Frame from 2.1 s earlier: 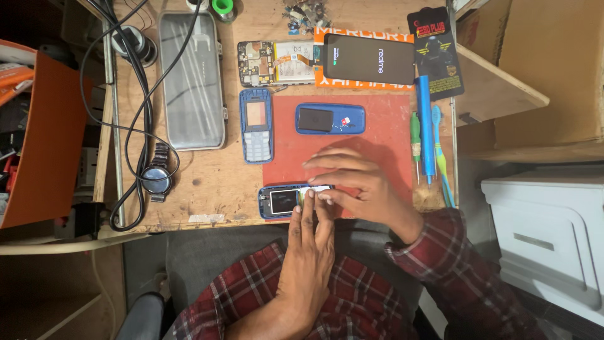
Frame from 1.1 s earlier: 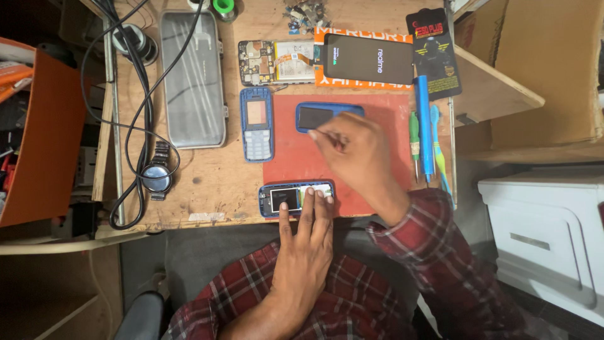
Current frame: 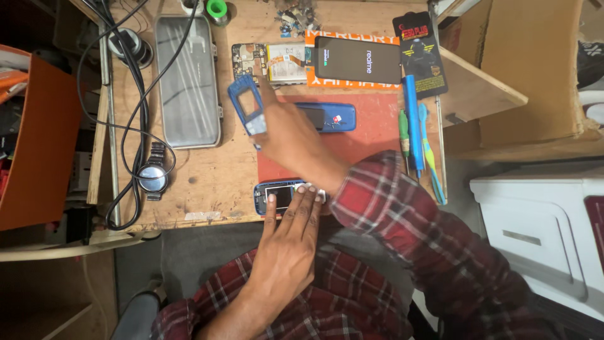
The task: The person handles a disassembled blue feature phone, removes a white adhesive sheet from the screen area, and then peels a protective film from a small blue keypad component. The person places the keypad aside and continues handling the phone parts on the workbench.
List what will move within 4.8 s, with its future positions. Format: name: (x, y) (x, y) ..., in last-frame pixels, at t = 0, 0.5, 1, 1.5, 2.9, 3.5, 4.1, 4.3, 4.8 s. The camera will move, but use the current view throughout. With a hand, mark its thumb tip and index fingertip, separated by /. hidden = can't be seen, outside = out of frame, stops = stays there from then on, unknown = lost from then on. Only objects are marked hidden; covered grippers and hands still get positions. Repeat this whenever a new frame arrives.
blue phone front frame: (250, 110) (291, 160) (293, 188) (301, 221) (306, 253) (261, 230) (251, 229) (260, 230) (259, 233)
white-backed rubber keypad: (257, 127) (315, 174) (321, 186) (320, 208) (315, 239) (268, 213) (260, 212) (268, 214) (267, 214)
left hand: (300, 247)/(313, 196) (266, 176)/(216, 121) (286, 194)/(272, 177) (308, 224)/(315, 209) (301, 238)/(314, 231) (247, 212)/(257, 213) (240, 215)/(255, 207) (249, 216)/(264, 209) (250, 216)/(267, 202)
right hand: (251, 134)/(256, 72) (324, 158)/(301, 140) (343, 186)/(338, 175) (341, 198)/(331, 193) (347, 117)/(349, 115) (295, 109)/(299, 108) (296, 192)/(290, 184) (295, 203)/(291, 193) (286, 204)/(283, 192)

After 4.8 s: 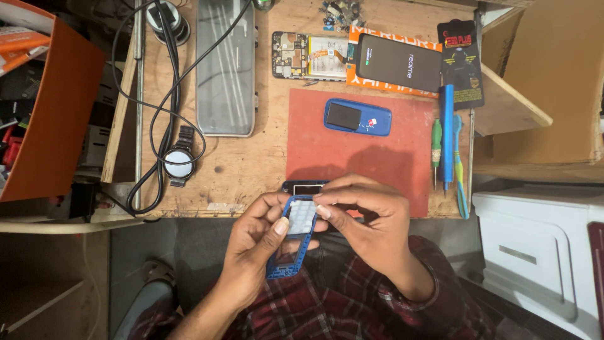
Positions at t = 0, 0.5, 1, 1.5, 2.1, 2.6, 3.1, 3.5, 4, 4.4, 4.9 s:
blue phone front frame: (293, 236) (303, 240) (300, 244) (301, 241) (294, 247) (290, 231) (289, 233) (290, 232) (294, 229) (295, 233) (295, 258)
white-backed rubber keypad: (301, 217) (307, 230) (305, 237) (307, 227) (308, 232) (310, 233) (311, 234) (310, 234) (305, 236) (307, 239) (308, 242)
left hand: (284, 217)/(299, 204) (292, 223)/(301, 214) (289, 219)/(296, 220) (303, 233)/(289, 207) (304, 233)/(291, 230) (301, 236)/(295, 227) (304, 238)/(298, 230) (301, 237)/(297, 229) (303, 239)/(299, 227) (305, 241)/(307, 228) (306, 244)/(308, 231)
right hand: (321, 209)/(320, 196) (327, 209)/(312, 205) (310, 233)/(308, 224) (336, 203)/(323, 187) (328, 214)/(325, 208) (322, 222)/(319, 213) (316, 225)/(314, 217) (320, 223)/(313, 218) (323, 227)/(321, 221) (325, 230)/(322, 223) (326, 227)/(324, 225)

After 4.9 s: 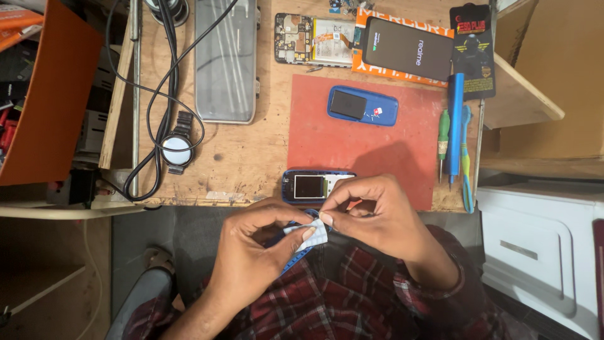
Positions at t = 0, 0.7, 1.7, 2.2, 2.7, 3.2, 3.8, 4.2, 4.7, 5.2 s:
left hand: (308, 235)/(310, 222) (308, 233)/(309, 220) (306, 233)/(306, 219) (306, 230)/(306, 217) (305, 227)/(303, 214) stops
right hand: (328, 218)/(326, 217) (335, 220)/(323, 214) (344, 216)/(342, 216) (330, 213)/(320, 204) (322, 211)/(318, 202) (325, 212)/(315, 203) (326, 214)/(314, 204) (328, 213)/(314, 204) (336, 209)/(329, 203) (336, 221)/(328, 213)

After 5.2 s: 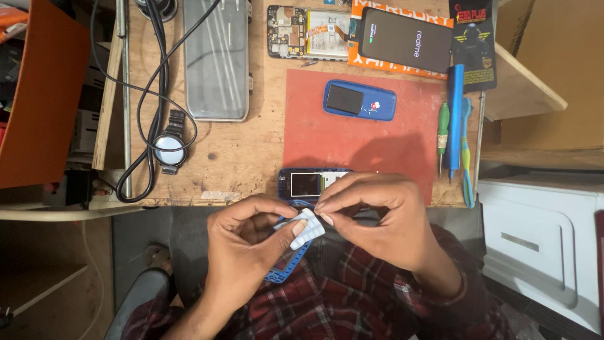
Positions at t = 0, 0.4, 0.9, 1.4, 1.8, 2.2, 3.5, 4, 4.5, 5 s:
blue phone front frame: (291, 247) (289, 243) (286, 228) (290, 218) (298, 214) (298, 218) (302, 223) (298, 219) (295, 248) (290, 249)
white-backed rubber keypad: (305, 229) (305, 226) (303, 230) (301, 227) (302, 226) (305, 224) (305, 231) (298, 229) (295, 234) (291, 233)
left hand: (300, 227)/(295, 212) (303, 228)/(299, 216) (301, 229)/(299, 219) (302, 230)/(300, 218) (302, 232)/(301, 220) (301, 233)/(298, 224) (296, 237)/(295, 232) (299, 233)/(290, 225) (297, 230)/(298, 216) (292, 226)/(296, 216)
right hand: (332, 217)/(324, 210) (324, 217)/(315, 205) (322, 216)/(311, 210) (323, 218)/(312, 211) (323, 221)/(314, 212) (324, 224)/(321, 205) (322, 225)/(332, 212) (341, 218)/(344, 186) (338, 224)/(322, 202) (334, 237)/(318, 228)

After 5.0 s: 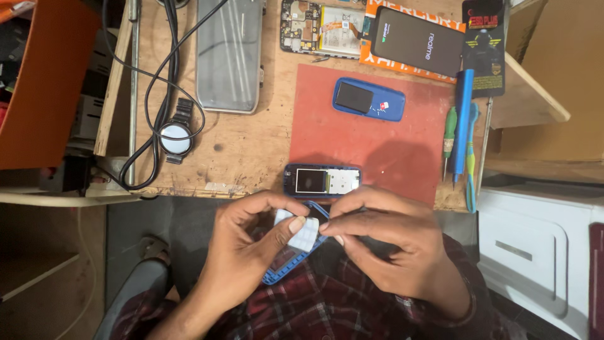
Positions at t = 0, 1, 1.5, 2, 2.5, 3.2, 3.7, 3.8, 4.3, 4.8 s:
blue phone front frame: (296, 246) (304, 209) (304, 209) (305, 208) (307, 210) (304, 211) (306, 210) (306, 210) (304, 208) (299, 215)
white-backed rubber keypad: (298, 230) (289, 237) (291, 238) (292, 238) (294, 240) (291, 242) (292, 241) (292, 242) (292, 241) (303, 242)
left hand: (300, 224)/(304, 213) (300, 233)/(302, 217) (302, 233)/(304, 217) (301, 233)/(303, 220) (304, 238)/(304, 223) (306, 243)/(304, 226) (306, 243)/(305, 223) (305, 242)/(304, 222) (305, 243)/(300, 224) (306, 246)/(302, 233)
right hand: (343, 237)/(328, 226) (328, 226)/(319, 219) (326, 224)/(319, 217) (328, 221)/(317, 219) (327, 226)/(318, 221) (335, 229)/(321, 219) (328, 228)/(322, 220) (329, 230)/(324, 213) (335, 231)/(327, 209) (341, 240)/(341, 231)

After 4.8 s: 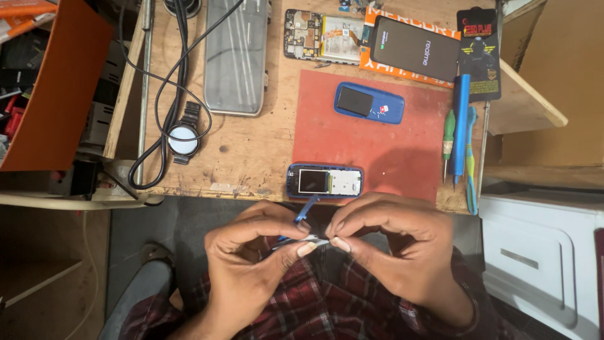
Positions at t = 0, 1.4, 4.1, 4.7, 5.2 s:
blue phone front frame: (301, 217) (293, 212) (310, 129) stops
white-backed rubber keypad: (306, 243) (299, 235) (371, 202) (360, 173) (333, 161)
left hand: (309, 247)/(305, 234) (291, 235)/(285, 226) outside (362, 168)/(382, 176) (347, 179)/(349, 146)
right hand: (342, 241)/(342, 231) (345, 227)/(337, 219) (378, 208)/(379, 204) (365, 185)/(373, 162) (386, 182)/(386, 172)

